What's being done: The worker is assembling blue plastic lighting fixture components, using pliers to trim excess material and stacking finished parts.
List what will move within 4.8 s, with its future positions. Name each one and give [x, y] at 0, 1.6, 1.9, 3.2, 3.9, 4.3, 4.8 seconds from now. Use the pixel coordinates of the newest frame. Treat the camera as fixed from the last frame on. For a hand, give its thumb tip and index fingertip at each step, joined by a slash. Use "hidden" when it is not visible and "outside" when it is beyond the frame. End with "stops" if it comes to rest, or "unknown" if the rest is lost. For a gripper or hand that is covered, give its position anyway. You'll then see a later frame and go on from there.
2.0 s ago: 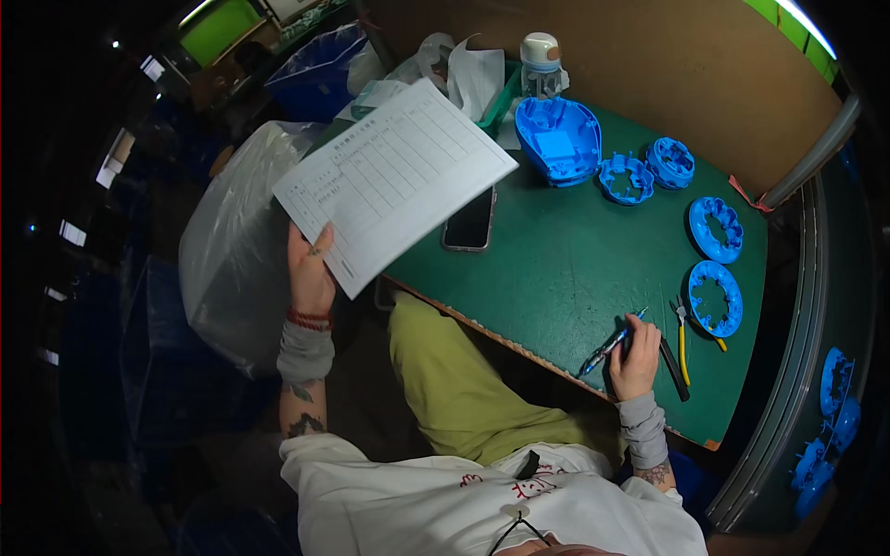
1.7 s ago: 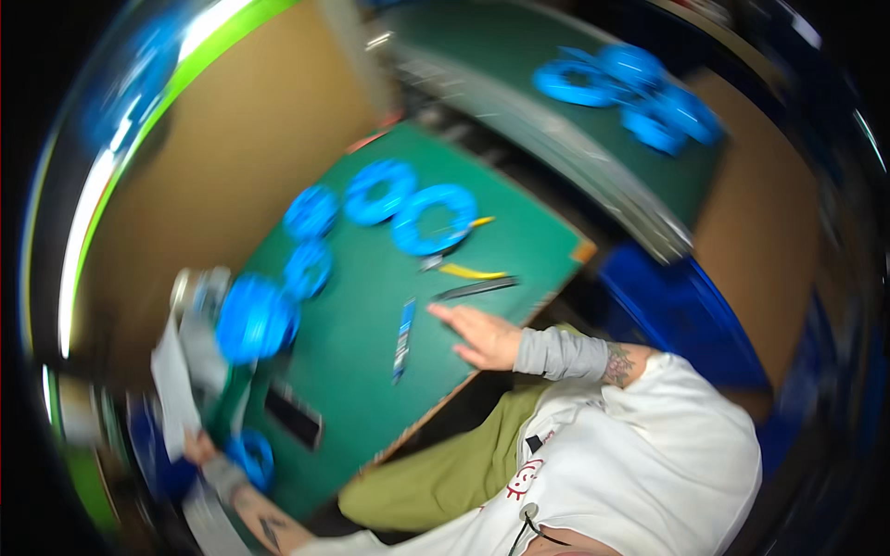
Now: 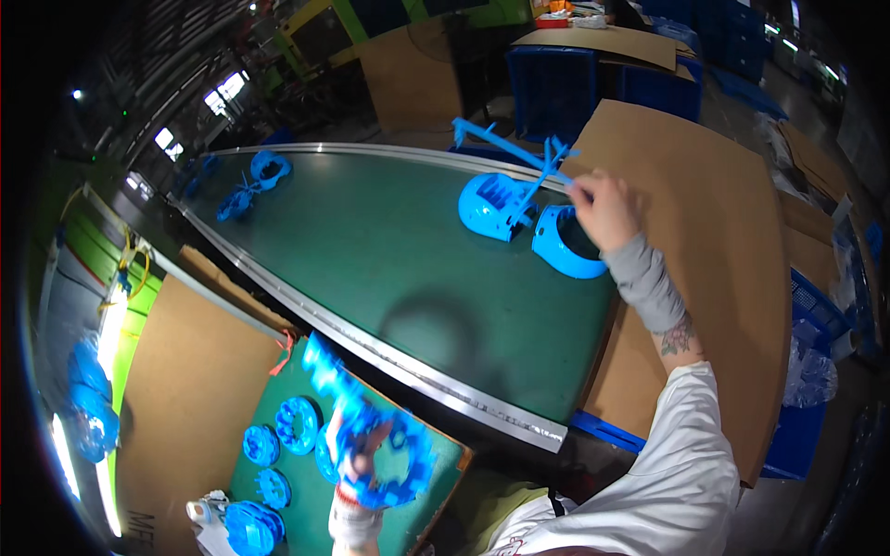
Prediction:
yellow-handled cutting pliers: [345, 508] [345, 508] [345, 508] [362, 487] outside outside outside
blue plastic dome shell: [495, 206] outside outside outside stops
smooth blue plastic band: [570, 242] [297, 493] [306, 513] stops
large blue notched ring: [385, 456] [303, 527] stops
small blue toothed ring: [334, 373] outside stops
left hand: [381, 430]/[382, 404] outside outside outside outside outside outside
right hand: [568, 188]/[575, 188] [281, 481]/[290, 468] [305, 471]/[319, 453] [377, 495]/[379, 477] outside outside outside

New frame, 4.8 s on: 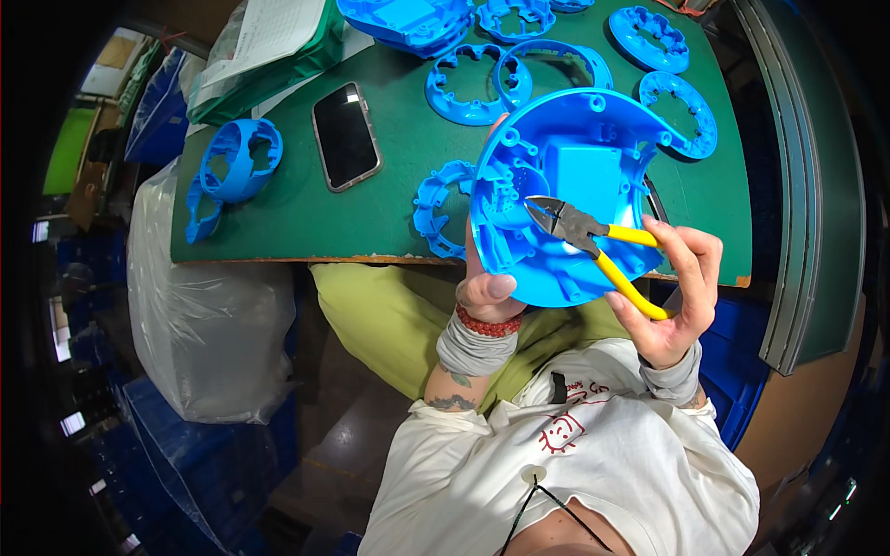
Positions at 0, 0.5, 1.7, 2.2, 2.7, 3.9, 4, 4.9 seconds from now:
yellow-handled cutting pliers: [601, 245] [588, 252] [720, 233] [695, 212] [715, 214] stops
black utility knife: [655, 202] [655, 202] [655, 202] [655, 202] [655, 202] [663, 200] [664, 240] [653, 275]
blue plastic dome shell: [570, 197] [567, 157] outside [407, 9] stops
large blue notched ring: [677, 114] [677, 114] [677, 114] [677, 114] [678, 113] [490, 192] [483, 195] [507, 197]
left hand: [531, 284]/[481, 147] [558, 285]/[472, 152] outside [732, 289]/[775, 226] outside [372, 293]/[438, 113] [372, 299]/[426, 117] [352, 262]/[492, 106]
right hand: [607, 294]/[652, 224] [592, 304]/[638, 233] [722, 257]/[742, 241] [685, 229]/[727, 202] [668, 145]/[682, 123] [654, 204]/[663, 193] [657, 242]/[659, 205] [654, 259]/[657, 215]

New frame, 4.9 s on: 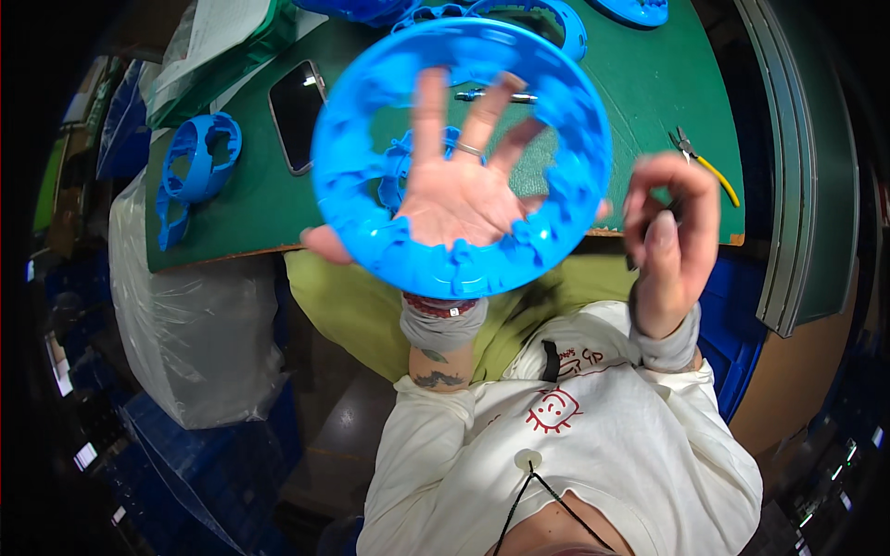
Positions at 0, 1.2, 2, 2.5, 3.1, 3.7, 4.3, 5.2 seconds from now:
black utility knife: [642, 236] [688, 198] [724, 141] [580, 277] [666, 253] [638, 228] [592, 252] [625, 212]
large blue notched ring: [462, 157] [556, 206] [609, 178] [503, 156] [546, 146] [554, 161] [434, 148] [454, 151]
left hand: [292, 254]/[440, 60] [394, 152]/[578, 114] [438, 298]/[531, 82] [332, 296]/[396, 79] [381, 252]/[482, 81] [562, 307]/[389, 109] [286, 244]/[375, 75] [292, 260]/[381, 83]
right hand: [642, 218]/[642, 168] [659, 184]/[621, 163] [746, 87]/[705, 95] [565, 286]/[572, 267] [678, 238]/[669, 197] [602, 178]/[599, 164] [569, 258]/[577, 236] [593, 214]/[604, 183]

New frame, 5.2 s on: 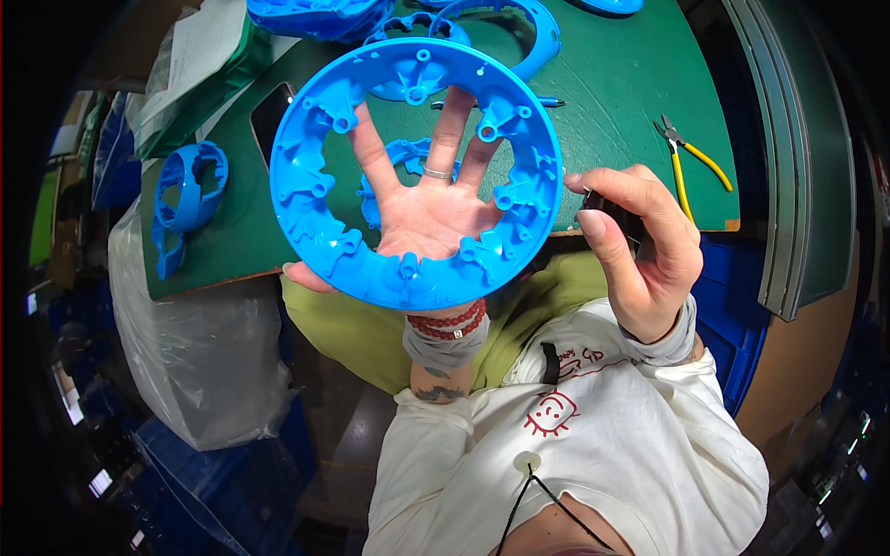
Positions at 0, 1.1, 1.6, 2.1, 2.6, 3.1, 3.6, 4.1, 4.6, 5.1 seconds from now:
black utility knife: [606, 211] [741, 158] [683, 57] [655, 46] [611, 33] [604, 114] [663, 124] [523, 239] [516, 231] [530, 242]
large blue notched ring: [416, 172] [686, 121] [637, 73] stops
large blue notched ring: [414, 49] [414, 49] [414, 49] [408, 65] outside [427, 133] [394, 151] [376, 160] [357, 170] [336, 182]
left hand: [281, 286]/[352, 103] [470, 456]/[316, 205] unknown
right hand: [573, 216]/[580, 184] [706, 128]/[705, 115] [657, 55]/[686, 32] [402, 106]/[384, 78] outside [552, 42]/[517, 48] [660, 76]/[627, 84] [509, 257]/[531, 238] [503, 245]/[524, 231] [509, 249]/[523, 234]

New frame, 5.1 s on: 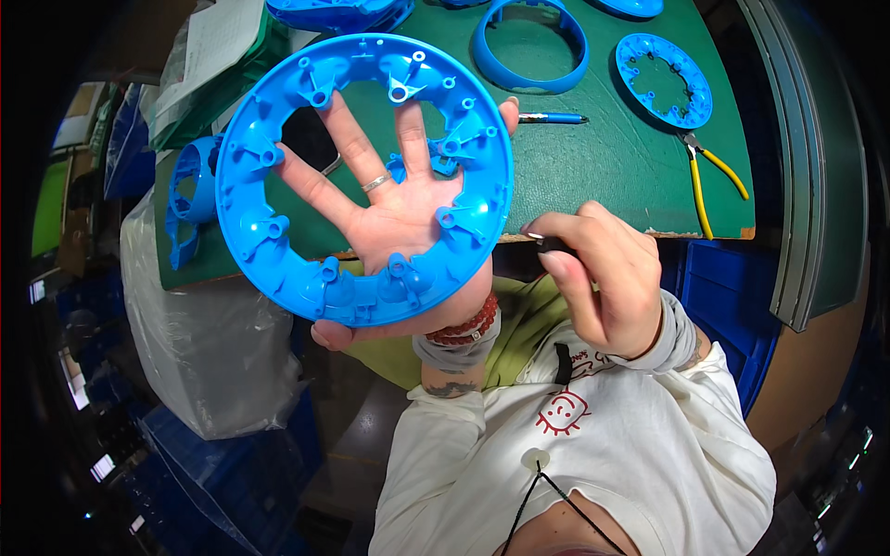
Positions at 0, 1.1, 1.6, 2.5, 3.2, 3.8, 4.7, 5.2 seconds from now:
black utility knife: [553, 246] hidden [634, 183] stops
blue plastic dome shell: [339, 7] [339, 7] [339, 7] [339, 7] [339, 7] [339, 7] [339, 7] outside
blue plastic dome shell: [362, 20] [362, 20] [362, 20] [362, 20] [362, 20] [362, 20] [362, 20] [389, 17]
large blue notched ring: [663, 82] [663, 82] [659, 80] [658, 151] [653, 11] outside outside outside
large blue notched ring: [364, 181] [410, 157] [575, 138] [603, 147] [669, 29] outside outside outside
left hand: [301, 362]/[268, 148] [322, 324]/[318, 112] [470, 156]/[511, 80] [551, 165]/[598, 106] outside outside outside [290, 23]/[322, 12]
right hand: [531, 252]/[546, 238] [581, 199]/[575, 229] [709, 94]/[730, 106] [627, 250]/[696, 84] [716, 18]/outside outside outside outside

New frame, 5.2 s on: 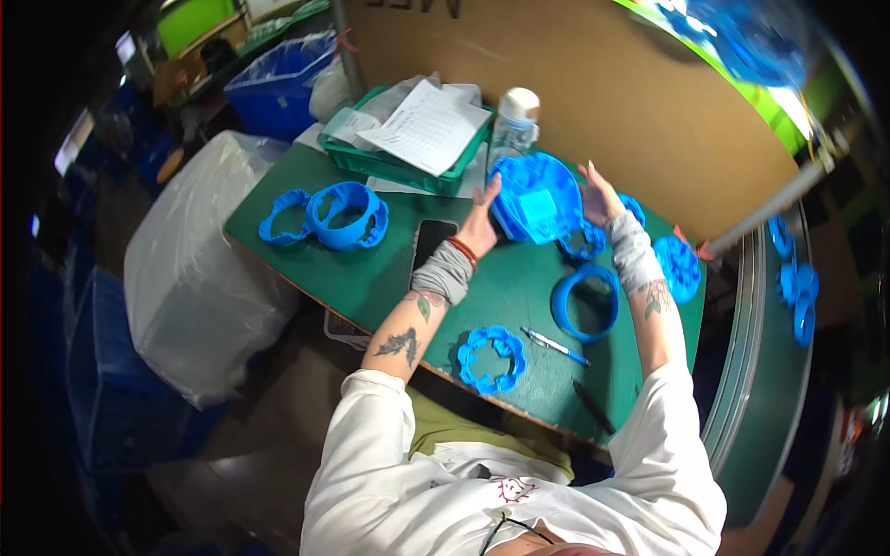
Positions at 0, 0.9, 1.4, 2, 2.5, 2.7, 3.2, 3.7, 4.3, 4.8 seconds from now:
blue plastic dome shell: [537, 197] outside hidden hidden hidden hidden hidden hidden hidden hidden
blue plastic dome shell: [534, 228] [178, 510] [166, 555] outside stops
blue plastic dome shell: hidden [173, 542] hidden hidden hidden hidden outside stops
left hand: [488, 180]/[502, 181] outside/[163, 524] unknown
right hand: [589, 160]/[569, 164] [150, 463]/[189, 471] [171, 543]/[194, 547] outside unknown

